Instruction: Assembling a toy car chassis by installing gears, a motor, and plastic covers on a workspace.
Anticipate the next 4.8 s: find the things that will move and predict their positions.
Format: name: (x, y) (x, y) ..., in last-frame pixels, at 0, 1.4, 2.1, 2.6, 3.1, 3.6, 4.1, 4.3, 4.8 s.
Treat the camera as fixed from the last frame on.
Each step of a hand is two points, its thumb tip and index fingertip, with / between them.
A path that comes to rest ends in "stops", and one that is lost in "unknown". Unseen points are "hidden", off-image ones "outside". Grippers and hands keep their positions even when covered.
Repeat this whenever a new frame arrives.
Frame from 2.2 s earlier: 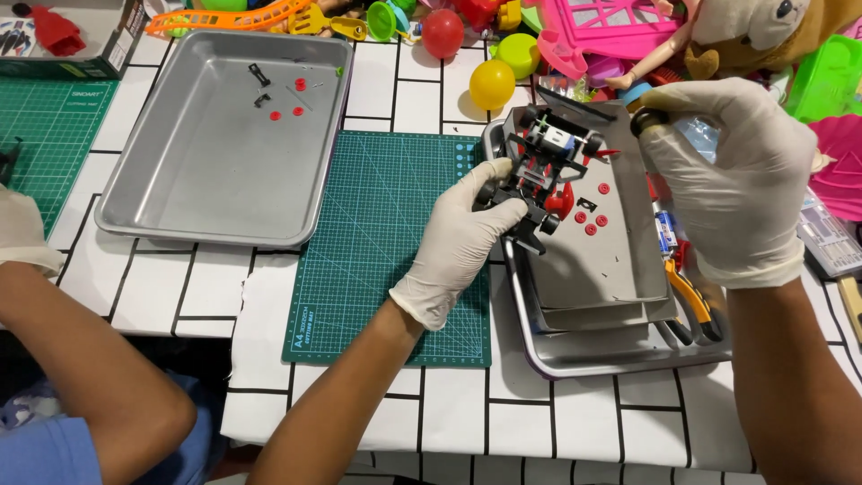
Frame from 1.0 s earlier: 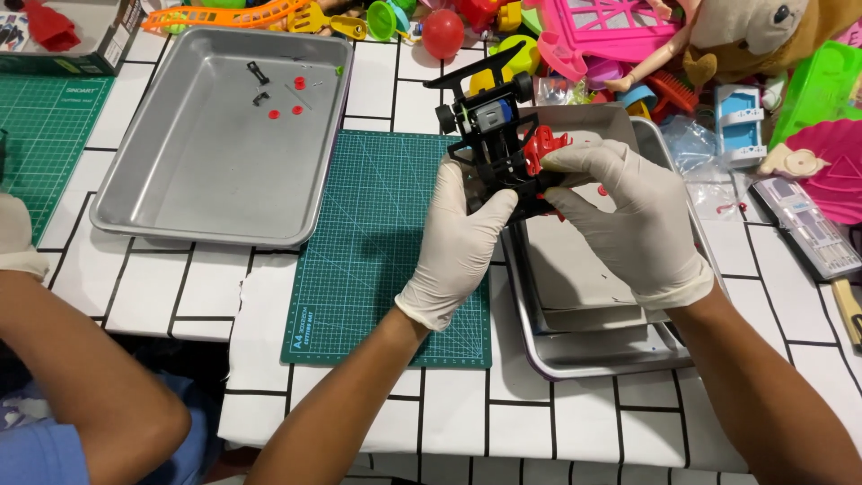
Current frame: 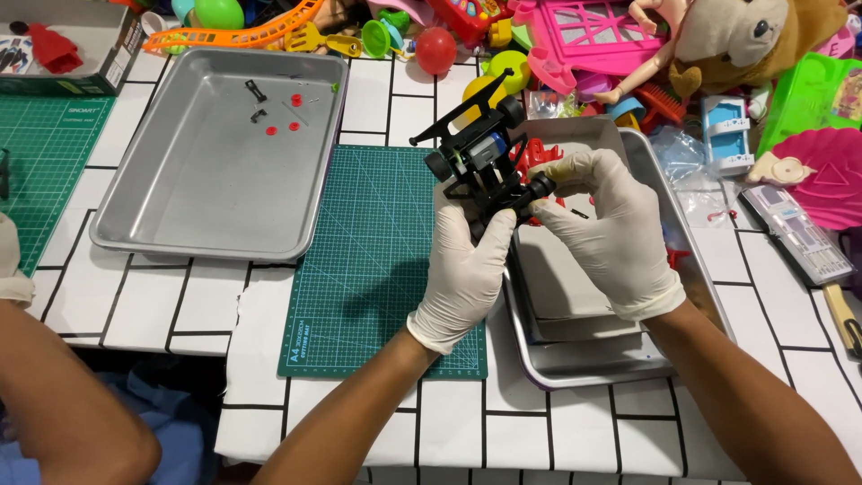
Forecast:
black toy car chassis: (485, 162) (492, 172) (481, 159) (489, 175) (515, 204) (518, 208) (513, 206) (513, 206) (509, 201)
black toy wheel: (541, 185) (543, 186) (536, 189) (531, 232) hidden hidden hidden hidden hidden
left hand: (507, 211)/(492, 182) (515, 219)/(492, 170) (508, 207)/(491, 158) (494, 203)/(496, 168) (480, 186)/(500, 211) (482, 187)/(476, 226) (478, 187)/(482, 215) (478, 188)/(480, 218) (477, 187)/(493, 202)
right hand: (535, 202)/(553, 171) (541, 200)/(551, 179) (536, 209)/(544, 171) (536, 246)/(524, 212) (517, 299)/(493, 275) (510, 295)/(492, 283) (503, 286)/(487, 279) (513, 294)/(486, 271) (501, 288)/(489, 280)

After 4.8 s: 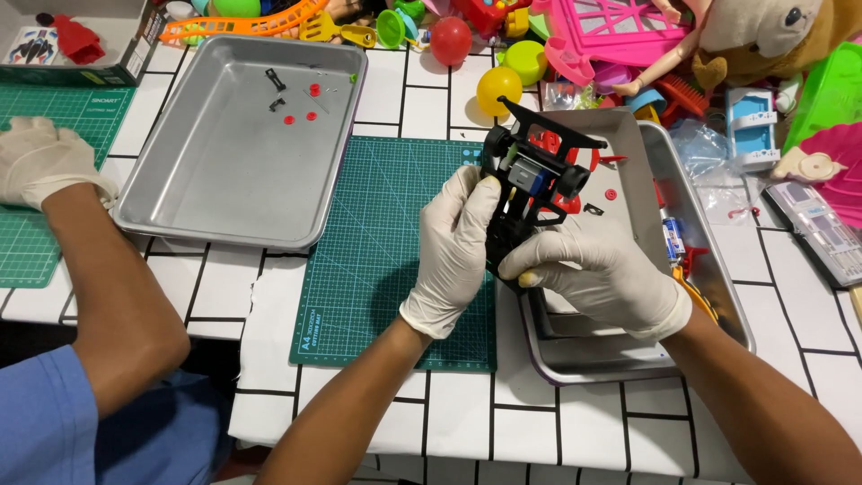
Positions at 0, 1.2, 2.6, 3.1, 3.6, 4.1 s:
black toy car chassis: (523, 193) (528, 164) (506, 161) (517, 173) (488, 157) (508, 183)
black toy wheel: hidden (575, 167) hidden hidden (536, 181) (540, 226)
left hand: (491, 178)/(506, 193) (526, 198)/(516, 154) (511, 193)/(493, 157) (524, 200)/(512, 166) (475, 174)/(478, 146) (494, 177)/(501, 161)
right hand: (513, 280)/(500, 273) (580, 175)/(579, 149) (509, 240)/(574, 127) (528, 223)/(568, 143) (628, 167)/(624, 141) (596, 214)/(596, 207)

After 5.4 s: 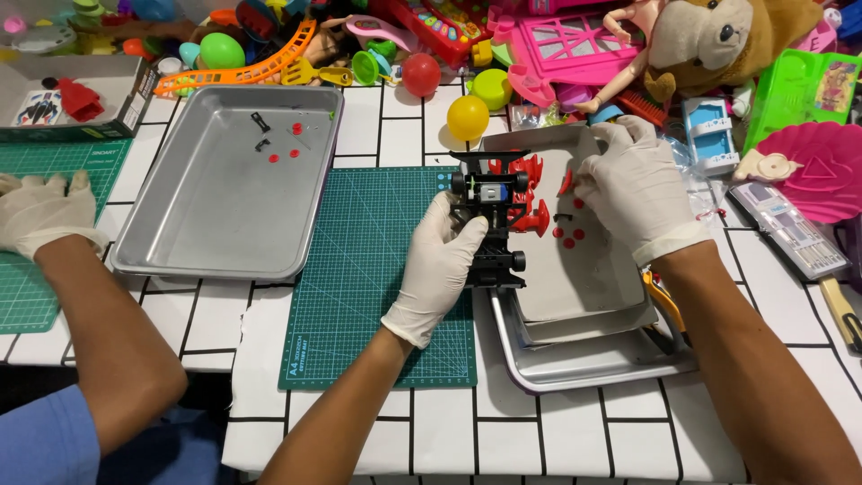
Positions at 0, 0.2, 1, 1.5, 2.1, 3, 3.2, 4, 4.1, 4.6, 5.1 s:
black toy car chassis: (490, 218) (494, 218) (490, 200) (536, 225) (527, 251) (498, 232) stops
black toy wheel: (517, 260) (529, 256) (537, 208) (541, 177) (510, 209) (465, 195) stops
left hand: (497, 216)/(489, 186) (496, 216)/(483, 184) (481, 210)/(459, 183) (504, 233)/(494, 188) (526, 248)/(530, 231) (504, 218)/(504, 210) (494, 216)/(501, 208) (490, 220)/(494, 213) (492, 220)/(495, 213) (497, 218)/(498, 208) (500, 223)/(501, 221)
right hand: (586, 190)/(589, 177) (562, 178)/(561, 162) (516, 224)/(519, 175) (535, 186)/(556, 133) (532, 195)/(538, 148) (573, 222)/(577, 211) (569, 214)/(575, 204) (583, 201)/(579, 194) (582, 201)/(579, 194) (579, 206)/(572, 193) (590, 206)/(582, 192)

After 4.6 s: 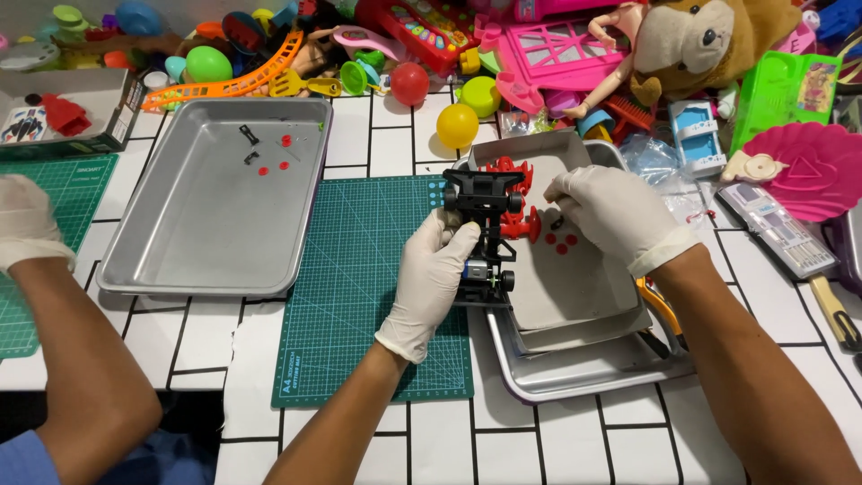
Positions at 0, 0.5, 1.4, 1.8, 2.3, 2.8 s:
small black plastic cover: (556, 224) (556, 224) (556, 224) (556, 224) (571, 226) (578, 237)
left hand: (484, 217)/(485, 207) (488, 222)/(488, 220) (486, 228)/(474, 201) (476, 235)/(444, 186) (477, 234)/(445, 181) (476, 233)/(451, 185)

